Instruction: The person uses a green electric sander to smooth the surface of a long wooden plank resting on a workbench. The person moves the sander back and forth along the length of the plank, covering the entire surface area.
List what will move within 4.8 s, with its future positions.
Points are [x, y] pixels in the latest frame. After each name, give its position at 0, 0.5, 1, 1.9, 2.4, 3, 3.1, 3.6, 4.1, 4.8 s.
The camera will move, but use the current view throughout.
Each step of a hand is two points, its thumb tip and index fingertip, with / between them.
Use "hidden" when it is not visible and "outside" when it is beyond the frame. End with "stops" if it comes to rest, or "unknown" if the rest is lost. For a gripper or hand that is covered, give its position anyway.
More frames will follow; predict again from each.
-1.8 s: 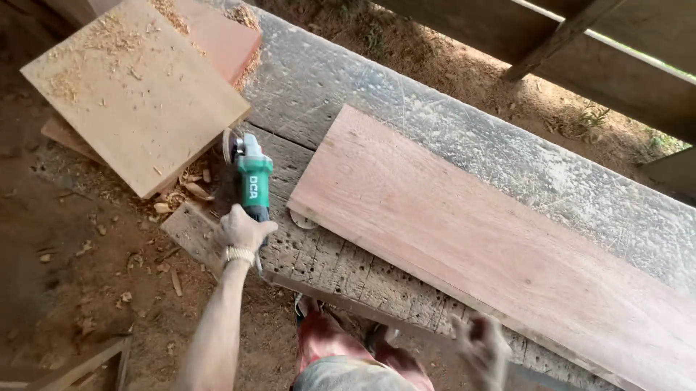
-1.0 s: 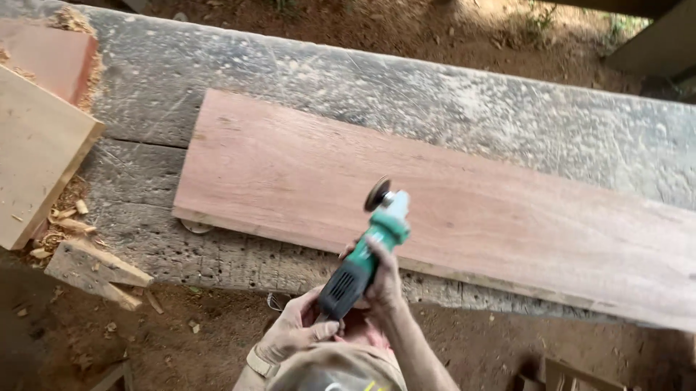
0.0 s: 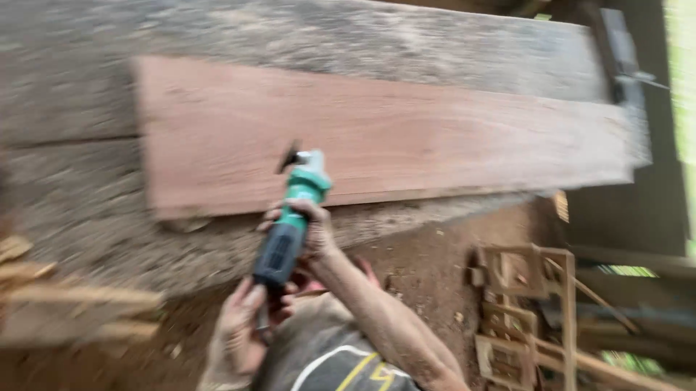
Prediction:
green electric sander: [296, 214] [234, 267] [178, 293] [280, 270] [339, 249] [347, 247] [341, 252] [267, 271] [138, 296] [286, 250]
left hand: [260, 286]/[275, 271] [208, 354]/[226, 323] [234, 335]/[198, 320] [318, 322]/[285, 302] [372, 302]/[338, 278] [366, 301]/[339, 278] [356, 307]/[330, 288] [295, 326]/[262, 299] [205, 336]/[174, 317] [330, 302]/[301, 282]
right hand: [293, 202]/[281, 201] [222, 263]/[222, 259] [162, 322]/[188, 287] [267, 293]/[290, 267] [327, 270]/[346, 247] [333, 264]/[348, 241] [322, 270]/[340, 246] [248, 292]/[274, 266] [138, 322]/[167, 287] [284, 275]/[304, 253]

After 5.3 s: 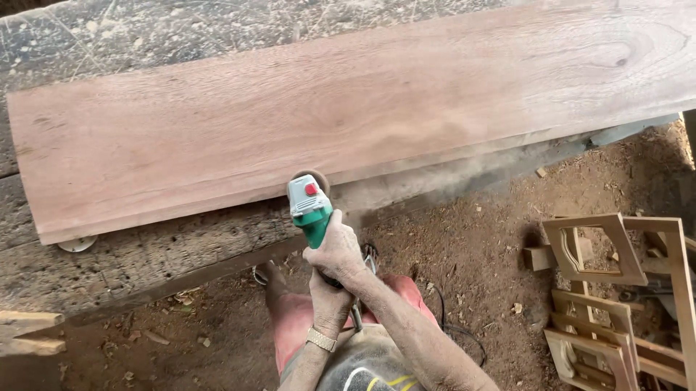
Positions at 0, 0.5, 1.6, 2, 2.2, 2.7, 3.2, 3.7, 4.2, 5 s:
green electric sander: [313, 222] [372, 203] [229, 244] [220, 250] [258, 240] [332, 230] [408, 214] [504, 193] [489, 187] [318, 218]
left hand: [358, 274]/[333, 253] [407, 261]/[380, 238] [277, 294]/[247, 273] [274, 295]/[252, 280] [309, 290]/[285, 273] [383, 279]/[357, 261] [454, 264]/[427, 248] [542, 249]/[505, 227] [512, 243]/[481, 225] [373, 262]/[347, 248]
right hand: [307, 248]/[330, 224] [361, 228]/[381, 206] [222, 270]/[242, 242] [217, 282]/[236, 251] [253, 270]/[273, 241] [333, 254]/[352, 232] [411, 242]/[426, 219] [493, 216]/[507, 199] [481, 209]/[489, 184] [326, 248]/[339, 217]

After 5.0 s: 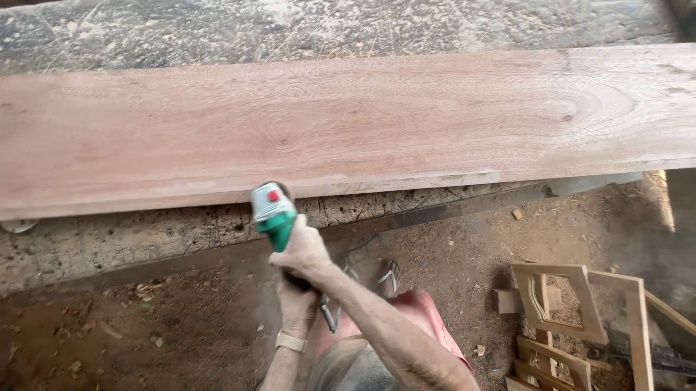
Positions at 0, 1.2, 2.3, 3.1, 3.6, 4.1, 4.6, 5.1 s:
green electric sander: [277, 225] [501, 226] [474, 220] [456, 225] [548, 220] [624, 223] [645, 224] [594, 216]
left hand: [327, 279]/[305, 261] [536, 288]/[508, 263] [510, 277]/[477, 252] [501, 280]/[466, 255] [589, 283]/[555, 255] [657, 285]/[624, 255] [680, 282]/[641, 257] [624, 276]/[588, 253]
right hand: [277, 255]/[298, 227] [495, 251]/[513, 234] [467, 245]/[481, 222] [455, 252]/[470, 230] [543, 245]/[560, 229] [619, 243]/[631, 227] [638, 241]/[646, 224] [590, 238]/[597, 217]

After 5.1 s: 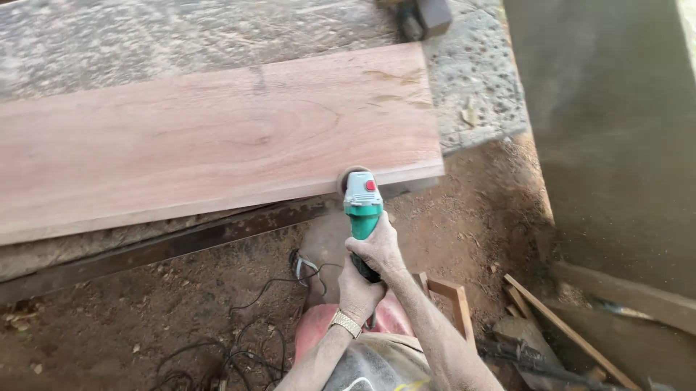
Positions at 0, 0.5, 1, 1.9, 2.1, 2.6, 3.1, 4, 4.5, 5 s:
green electric sander: [363, 216] [307, 236] [237, 244] [423, 129] [427, 126] [365, 138] [323, 135] [422, 140] [335, 158] [312, 156]
left hand: [392, 274]/[366, 253] [333, 296]/[312, 276] [285, 287]/[273, 279] [445, 184]/[414, 164] [456, 182]/[423, 163] [399, 196]/[368, 175] [361, 193]/[341, 179] [450, 201]/[415, 180] [374, 212]/[342, 193] [356, 210]/[330, 195]
right hand: [351, 240]/[372, 215] [290, 263]/[308, 235] [229, 278]/[251, 252] [402, 155]/[430, 138] [411, 152]/[434, 136] [353, 166]/[377, 145] [316, 164]/[340, 141] [406, 163]/[430, 142] [324, 185]/[345, 162] [308, 185]/[328, 160]

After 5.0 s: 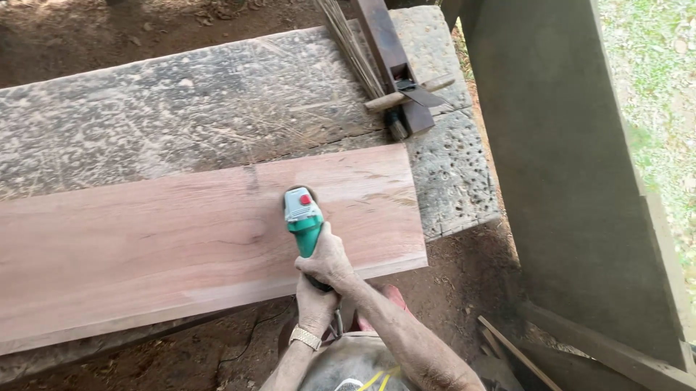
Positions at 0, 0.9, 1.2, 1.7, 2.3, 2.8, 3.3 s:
green electric sander: [306, 229] [368, 227] [335, 237] [388, 245] [361, 250] [278, 264] [285, 259]
left hand: [344, 282]/[320, 265] [396, 284]/[368, 261] [368, 291]/[339, 272] [410, 301]/[384, 278] [387, 307]/[359, 284] [315, 321]/[287, 297] [326, 310]/[301, 289]
right hand: [301, 259]/[320, 233] [356, 253]/[375, 230] [326, 265]/[345, 242] [378, 270]/[396, 246] [350, 276]/[369, 254] [267, 298]/[291, 265] [280, 291]/[301, 264]

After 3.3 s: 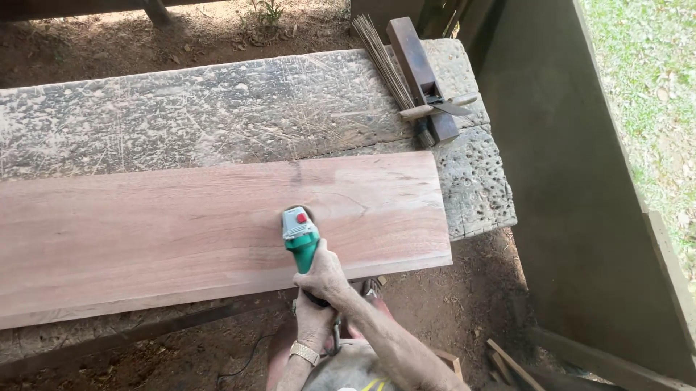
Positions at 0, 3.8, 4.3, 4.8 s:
green electric sander: [302, 247] hidden hidden [410, 209]
long reddish wooden plank: [103, 244] outside outside outside
left hand: [341, 296]/[316, 277] [326, 301]/[302, 309] [354, 299]/[329, 308] [273, 379]/outside

